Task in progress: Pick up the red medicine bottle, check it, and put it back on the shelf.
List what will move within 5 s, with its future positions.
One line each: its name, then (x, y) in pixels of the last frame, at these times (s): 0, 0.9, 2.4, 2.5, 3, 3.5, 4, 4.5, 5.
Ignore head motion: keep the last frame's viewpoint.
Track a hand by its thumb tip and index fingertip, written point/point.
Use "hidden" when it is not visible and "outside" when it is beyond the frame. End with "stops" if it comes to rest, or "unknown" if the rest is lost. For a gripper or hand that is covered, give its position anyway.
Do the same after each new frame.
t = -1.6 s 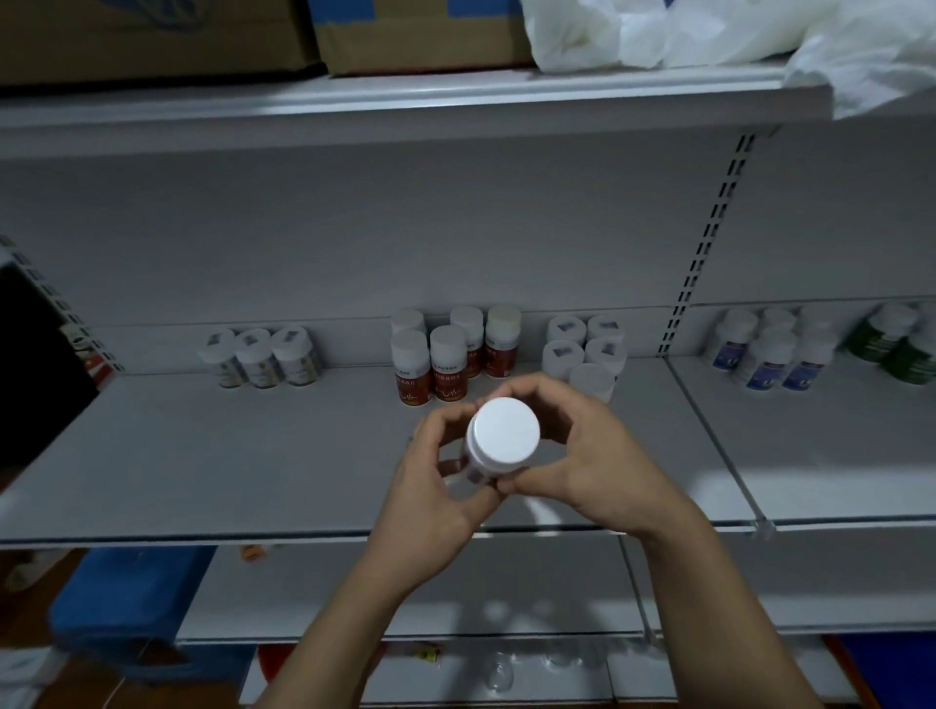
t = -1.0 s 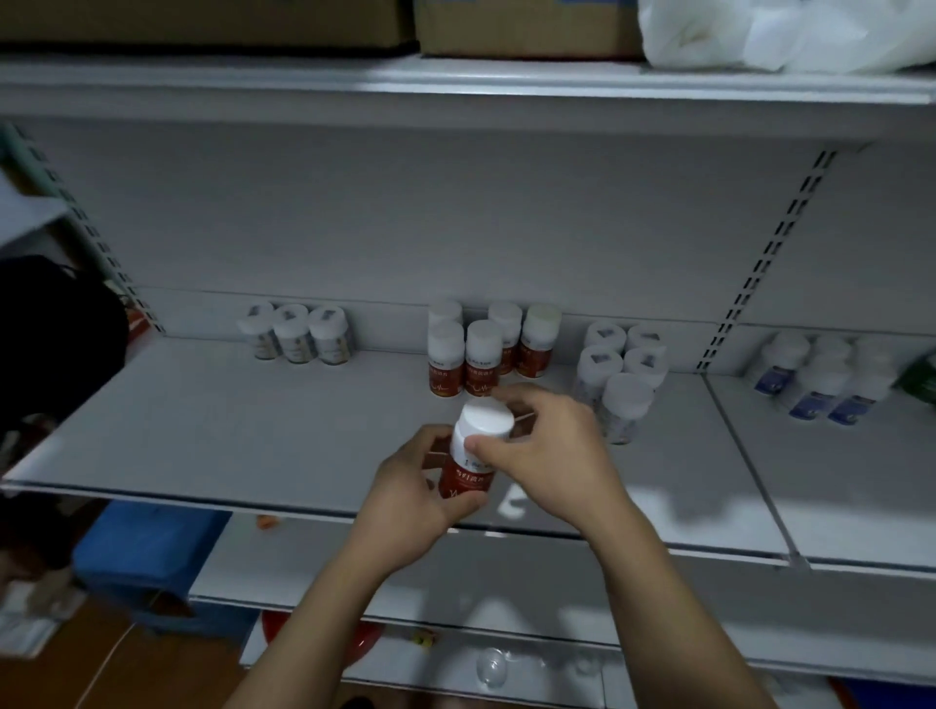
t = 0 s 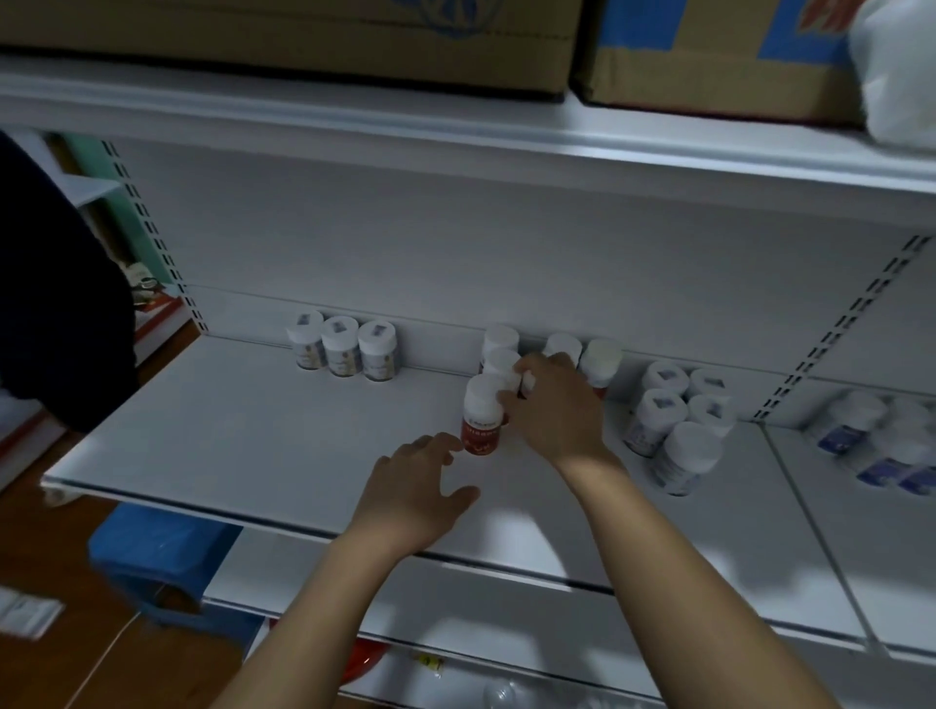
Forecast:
red-labeled medicine bottle with white cap: (537, 384) (567, 440) (633, 483) (634, 484) (631, 472) (647, 474) (632, 492) (655, 490) (650, 509)
left hand: (479, 477)/(464, 434) (532, 490)/(515, 428) (680, 572)/(639, 445) (680, 571)/(641, 446) (666, 555)/(634, 446) (651, 529)/(644, 458) (669, 571)/(619, 469) (667, 557)/(647, 469) (680, 577)/(632, 469)
right hand: (503, 389)/(516, 368) (567, 431)/(586, 409) (665, 440)/(653, 411) (667, 441)/(655, 410) (664, 430)/(662, 404) (690, 434)/(662, 392) (644, 448)/(654, 397) (676, 460)/(666, 413) (669, 472)/(656, 418)

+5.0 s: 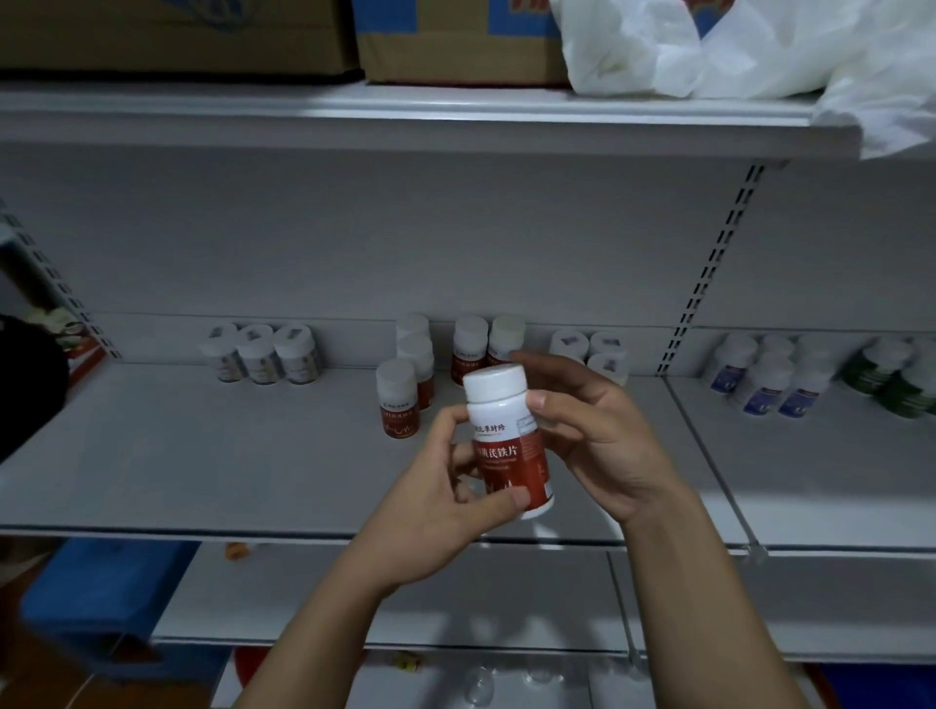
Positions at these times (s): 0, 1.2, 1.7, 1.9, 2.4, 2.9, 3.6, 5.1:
red-labeled medicine bottle with white cap: (509, 441) (459, 435) (411, 434) (410, 443) (442, 401) (427, 393) stops
red-labeled medicine bottle with white cap: (417, 367) (417, 367) (417, 367) (417, 367) (417, 367) (417, 367) (414, 351) (456, 472)
left hand: (536, 495)/(500, 413) (465, 490)/(439, 412) (408, 480)/(396, 418) (406, 486)/(386, 428) (367, 432)/(356, 402) (357, 412)/(344, 379) (344, 400)/(329, 366) (473, 584)/(436, 422)
right hand: (520, 406)/(510, 362) (473, 393)/(480, 370) (414, 406)/(416, 371) (400, 419)/(415, 381) (429, 397)/(442, 358) (397, 391)/(424, 348) (397, 330)/(424, 321) (484, 417)/(471, 408)

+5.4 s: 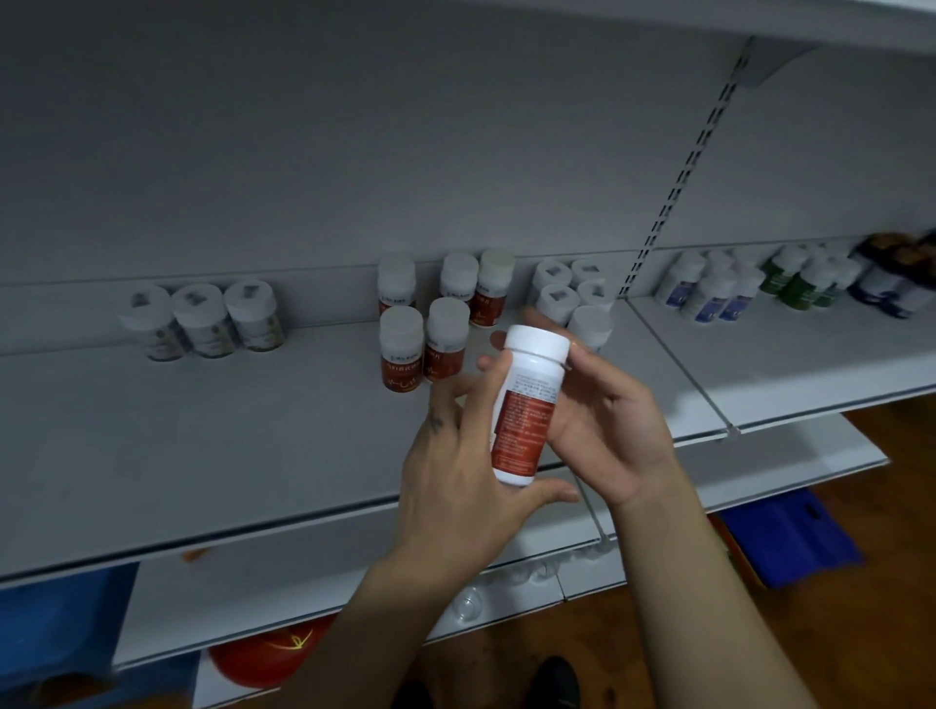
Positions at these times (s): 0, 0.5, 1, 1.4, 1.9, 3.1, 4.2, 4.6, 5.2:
red-labeled medicine bottle with white cap: (525, 406) (510, 401) (502, 388) (517, 400) (508, 395) (488, 379) (491, 367) (502, 332) (482, 338)
left hand: (592, 502)/(508, 354) (550, 479)/(489, 354) (506, 448)/(484, 352) (533, 473)/(502, 354) (534, 453)/(492, 346) (511, 409)/(476, 356) (459, 406)/(438, 377) (397, 387)/(372, 362) (417, 362)/(388, 340)
right hand: (554, 343)/(516, 323) (501, 350)/(506, 318) (527, 322)/(503, 307) (536, 338)/(523, 325) (530, 329)/(522, 333) (510, 309)/(501, 328) (493, 339)/(510, 317) (495, 317)/(509, 289) (480, 332)/(486, 312)

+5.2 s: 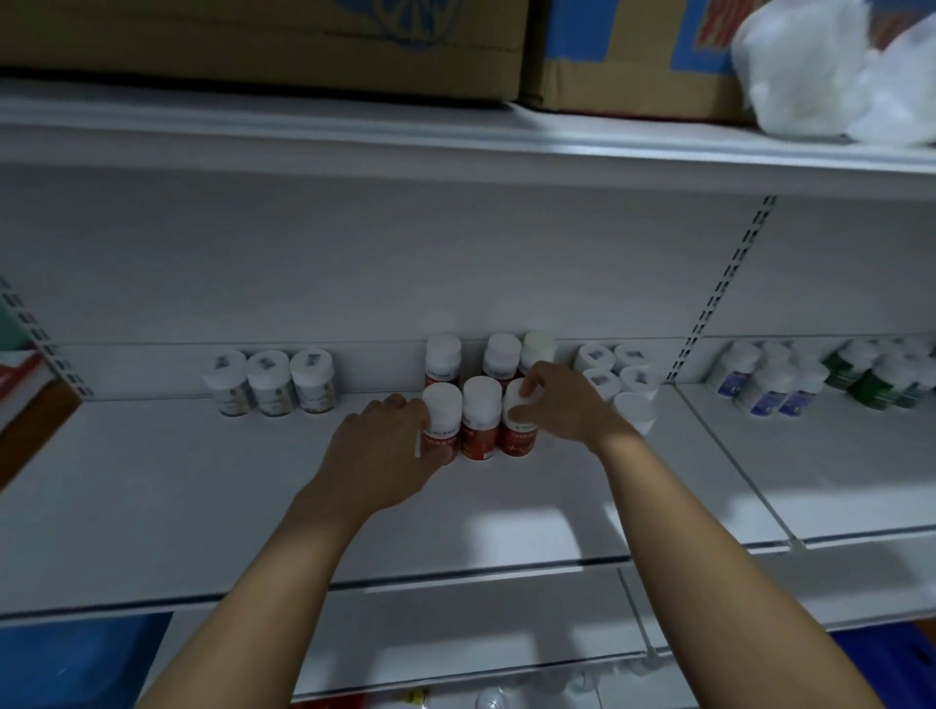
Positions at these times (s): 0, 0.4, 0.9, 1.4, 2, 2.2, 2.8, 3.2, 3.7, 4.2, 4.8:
red-labeled medicine bottle with off-white cap: (537, 355) (537, 355) (533, 364) (607, 359) (630, 446) (632, 468) (660, 493) (648, 484) (629, 482) (648, 478) (631, 464)
left hand: (453, 441)/(428, 416) (487, 429)/(460, 398) (530, 426)/(486, 423) (570, 426)/(538, 394) (679, 481)/(636, 420) (675, 538)/(625, 438) (695, 593)/(654, 467) (688, 552)/(634, 479) (663, 555)/(619, 462) (645, 510)/(624, 478) (678, 536)/(608, 452)
right hand: (517, 414)/(524, 394) (541, 385)/(539, 369) (523, 362)/(527, 329) (612, 343)/(610, 315) (643, 398)/(640, 379) (653, 411)/(628, 394) (674, 431)/(659, 416) (670, 431)/(658, 409) (657, 415)/(644, 415) (667, 417)/(651, 413) (638, 405)/(636, 402)

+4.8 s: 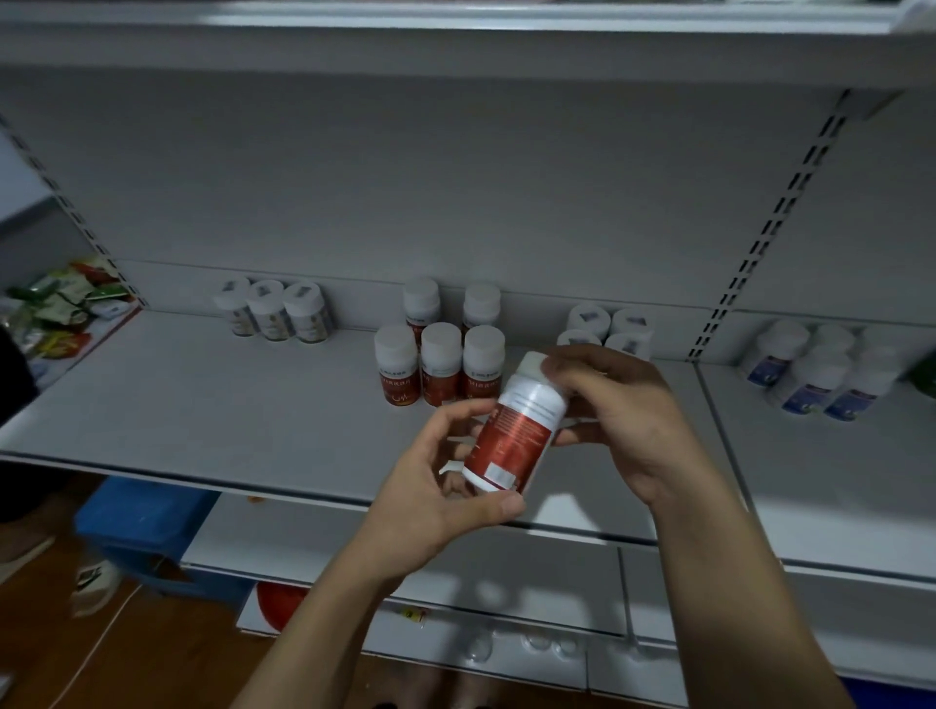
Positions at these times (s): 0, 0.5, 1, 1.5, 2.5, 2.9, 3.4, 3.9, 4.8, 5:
red-labeled medicine bottle with off-white cap: (518, 425) (527, 416) (508, 415) (510, 360) (496, 324) (485, 324) (485, 323) (480, 317) stops
red-labeled medicine bottle with white cap: (481, 308) (481, 308) (481, 308) (481, 308) (481, 308) (481, 308) (481, 308) (474, 309) (422, 288) (400, 352)
left hand: (524, 504)/(499, 409) (527, 474)/(508, 396) (531, 463)/(497, 395) (519, 406)/(489, 350) (409, 369)/(389, 334) (404, 364)/(390, 330) (403, 361)/(392, 325) (387, 341)/(380, 307) (372, 327)/(364, 283) (354, 385)/(354, 316)
right hand: (541, 364)/(537, 360) (554, 364)/(536, 351) (532, 377)/(527, 350) (524, 317)/(535, 300) (482, 319)/(509, 321) (470, 320)/(495, 321) (468, 313)/(496, 321) (458, 296)/(486, 281) (407, 239)/(404, 213) (388, 309)/(380, 282)

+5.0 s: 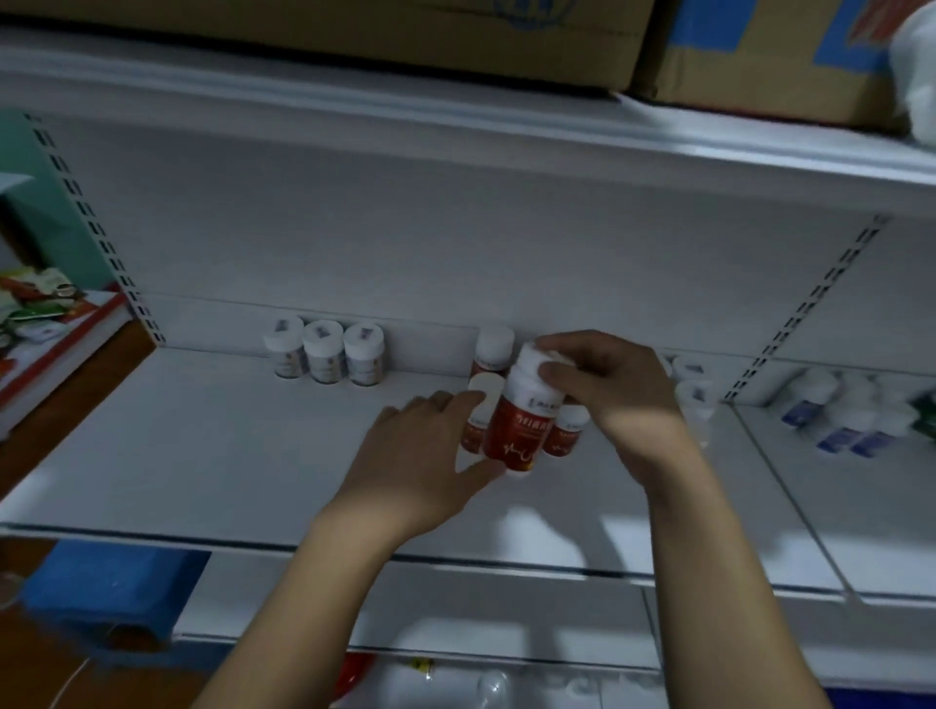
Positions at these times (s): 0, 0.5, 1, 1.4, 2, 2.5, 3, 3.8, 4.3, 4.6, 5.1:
red-labeled medicine bottle with white cap: (526, 408) (485, 495) (534, 491) (511, 502) (501, 502) (486, 483) (474, 466) (478, 491) (496, 482) (486, 487) (480, 472)
left hand: (510, 447)/(490, 373) (481, 564)/(474, 459) (555, 614)/(518, 452) (554, 688)/(501, 484) (536, 684)/(473, 461) (515, 589)/(471, 440) (477, 549)/(439, 431) (486, 602)/(451, 457) (503, 571)/(477, 448) (516, 580)/(483, 461) (481, 555)/(452, 445)
right hand: (542, 370)/(538, 343) (501, 451)/(496, 430) (562, 444)/(548, 420) (539, 452)/(517, 430) (510, 442)/(497, 427) (473, 409)/(469, 418) (486, 417)/(468, 395) (492, 441)/(478, 420) (512, 429)/(501, 414) (484, 438)/(492, 413) (494, 428)/(485, 406)

